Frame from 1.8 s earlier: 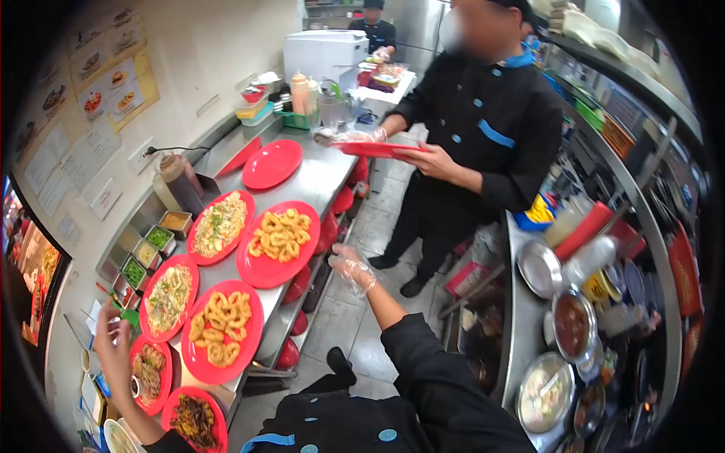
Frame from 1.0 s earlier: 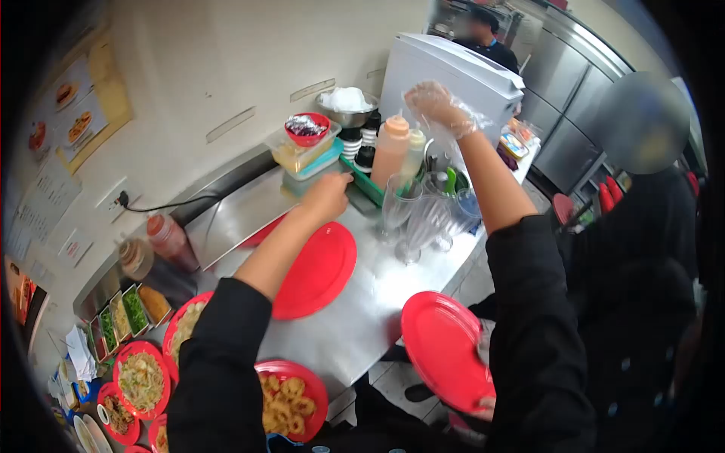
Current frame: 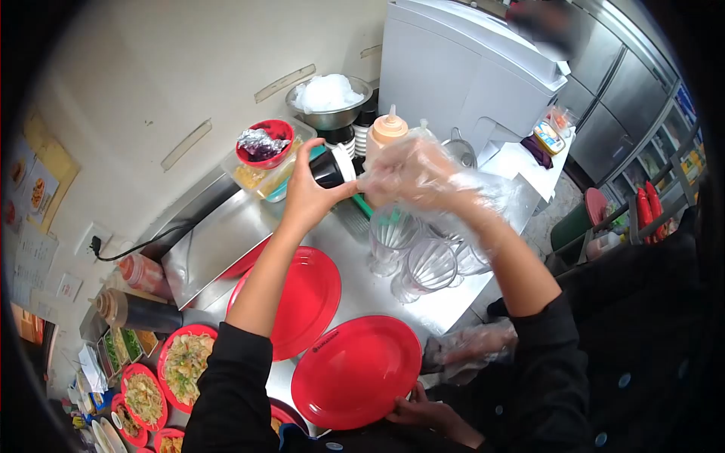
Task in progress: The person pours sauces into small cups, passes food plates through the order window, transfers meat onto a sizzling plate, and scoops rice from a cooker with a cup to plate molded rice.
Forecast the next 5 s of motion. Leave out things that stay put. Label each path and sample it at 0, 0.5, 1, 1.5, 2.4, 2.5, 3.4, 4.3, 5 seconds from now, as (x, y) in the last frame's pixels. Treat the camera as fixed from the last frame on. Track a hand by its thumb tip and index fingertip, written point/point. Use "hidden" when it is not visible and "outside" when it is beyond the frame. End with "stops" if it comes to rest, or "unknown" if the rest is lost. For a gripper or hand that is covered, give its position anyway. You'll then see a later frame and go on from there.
small white sauce cup: (344, 164) (451, 118) (405, 188) (232, 351) hidden hidden hidden hidden hidden
stack of small black cups: (325, 169) (347, 150) (337, 136) (337, 136) hidden hidden hidden hidden hidden
squeeze bottle of pink-orange sauce: (385, 145) (385, 145) (385, 145) (380, 162) hidden hidden hidden hidden (203, 393)
left hand: (357, 186)/(325, 145) (354, 172)/(344, 129) (359, 223)/(348, 172) (290, 352)/(232, 286) unknown
right hand: (383, 170)/(388, 163) (467, 129)/(468, 133) (430, 206)/(435, 190) (364, 154)/(379, 131) unknown

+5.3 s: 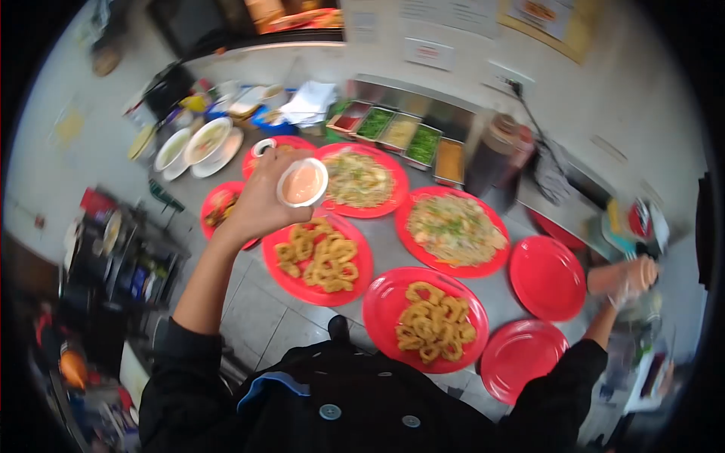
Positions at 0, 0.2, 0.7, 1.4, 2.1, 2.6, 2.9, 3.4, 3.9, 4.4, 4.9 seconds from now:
small white sauce cup: (304, 182) (255, 218) (249, 228) (197, 263) hidden hidden hidden hidden hidden hidden hidden
squeeze bottle of pink-orange sauce: (621, 276) (617, 275) (552, 272) hidden hidden hidden hidden hidden hidden hidden hidden
round metal plate: hidden hidden hidden outside outside outside (137, 440) (142, 438) (152, 443) (161, 449) (153, 446)
metal tongs: hidden hidden hidden hidden hidden hidden (98, 416) (100, 412) (140, 428) (149, 443) (143, 441)
piece of grilled chicken: hidden hidden hidden hidden (138, 452) (141, 452) (132, 441) (144, 436) (162, 437) outside outside
piece of grilled chicken: hidden hidden hidden hidden outside outside (129, 450) (135, 448) outside outside outside
left hand: (305, 214)/(310, 154) (265, 236)/(269, 200) (264, 249)/(290, 217) (190, 337)/(181, 333) (148, 439)/(150, 438) (155, 450)/(156, 448) (149, 437)/(151, 437) (158, 438)/(159, 438) (169, 443)/(171, 444) (179, 440)/(182, 443) (175, 443)/(177, 443)
right hand: (613, 255)/(628, 260) (612, 261)/(628, 268) (470, 196)/(511, 183) (163, 221)/(149, 211) (112, 397)/(112, 400) (108, 435)/(104, 433) (101, 405)/(98, 402) (110, 408)/(107, 412) (132, 417)/(139, 422) (153, 444)/(153, 440) (135, 428)/(142, 433)

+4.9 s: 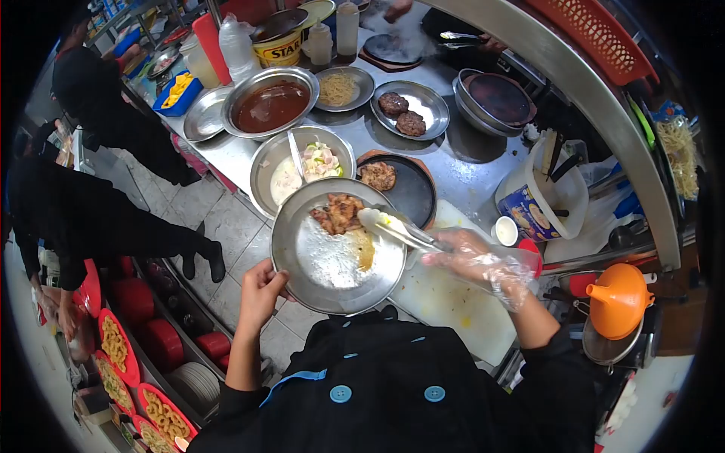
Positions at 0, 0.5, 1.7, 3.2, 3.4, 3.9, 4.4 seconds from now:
round metal plate: (339, 246) (299, 259) (518, 188) hidden hidden hidden hidden
metal tongs: (404, 231) (423, 239) (574, 213) hidden hidden hidden hidden
piece of grilled chicken: (340, 213) (375, 207) (423, 222) hidden hidden hidden hidden
rice cooker lid: (650, 338) (650, 338) (650, 338) (650, 340) (653, 338) (678, 341) (673, 344)
left hand: (286, 271)/(292, 268) (245, 294)/(251, 288) (495, 318)/(489, 320) (656, 328)/(658, 336) (666, 325)/(667, 334) unknown
right hand: (423, 260)/(424, 242) (418, 244)/(421, 249) (558, 260)/(561, 259) outside (569, 452)/outside (558, 448)/(556, 449) outside

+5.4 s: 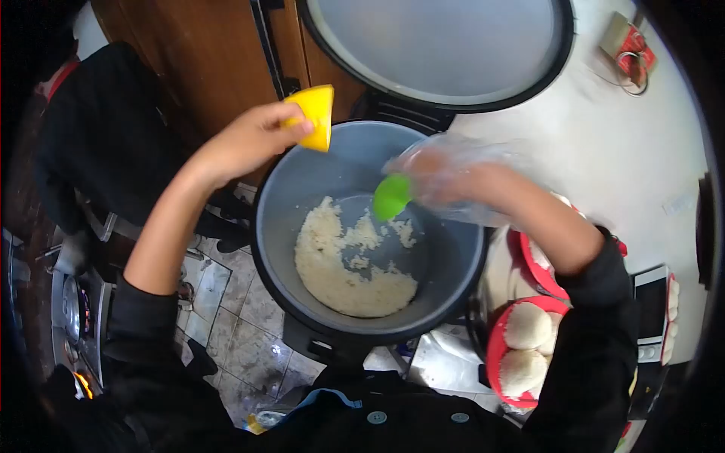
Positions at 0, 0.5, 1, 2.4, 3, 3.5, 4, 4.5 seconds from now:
green rice paddle: (393, 196) (366, 262) hidden (316, 190) (335, 188) outside outside outside
yellow plastic cup: (312, 117) (332, 208) hidden hidden (312, 186) outside hidden hidden
molded mound of rice: hidden hidden hidden (344, 159) (333, 173) (581, 439) hidden hidden
left hand: (318, 130)/(314, 135) (350, 210)/(349, 203) (347, 259)/(354, 254) (282, 198)/(289, 205) (295, 223)/(291, 221) outside/(570, 446) unknown
right hand: (414, 192)/(390, 175) (373, 252)/(372, 248) (381, 271)/(383, 266) (339, 248)/(338, 225) (344, 222)/(330, 225) outside outside outside

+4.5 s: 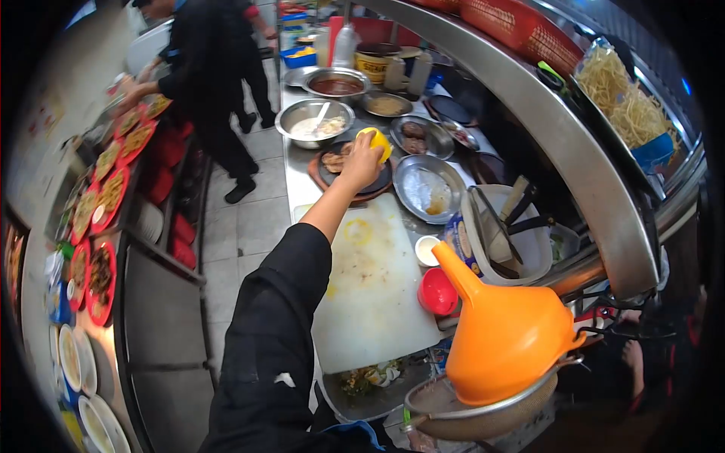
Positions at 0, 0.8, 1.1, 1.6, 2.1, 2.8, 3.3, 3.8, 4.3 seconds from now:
green rice paddle: (407, 417) outside hidden hidden hidden hidden hidden hidden hidden
yellow plastic cup: (375, 144) hidden hidden hidden hidden outside hidden hidden hidden

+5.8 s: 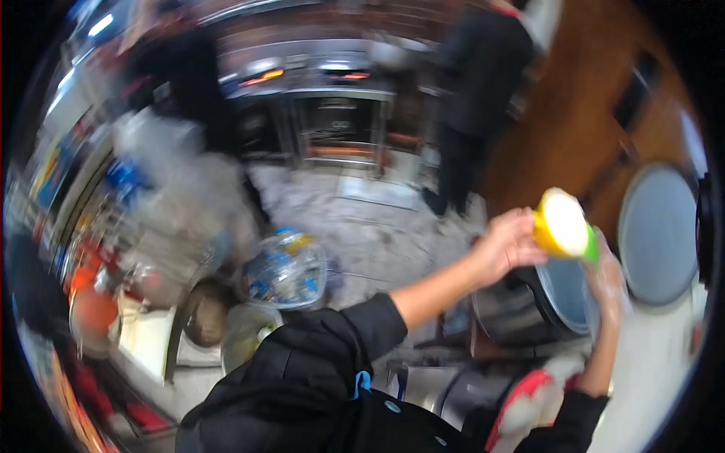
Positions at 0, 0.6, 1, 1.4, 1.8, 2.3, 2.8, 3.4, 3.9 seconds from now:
green rice paddle: (590, 246) (250, 338) (244, 358) (218, 368) (242, 408) outside (610, 311) (542, 268) (522, 315)
yellow plastic cup: (560, 223) (121, 415) (60, 365) (80, 248) (84, 234) (132, 223) (465, 191) (597, 211) (532, 273)
molded mound of rice: (565, 222) (137, 409) (61, 363) (77, 304) (102, 254) hidden hidden hidden hidden
left hand: (524, 218)/(532, 220) (100, 407)/(111, 401) (60, 385)/(62, 377) (87, 258)/(83, 256) (88, 241)/(82, 235) unknown
right hand: (583, 258)/(592, 240) (256, 352)/(260, 335) (247, 369)/(255, 361) (217, 379)/(227, 372) (239, 417)/(252, 414) outside (615, 336)/(619, 316) (553, 274)/(550, 269) (525, 322)/(523, 324)

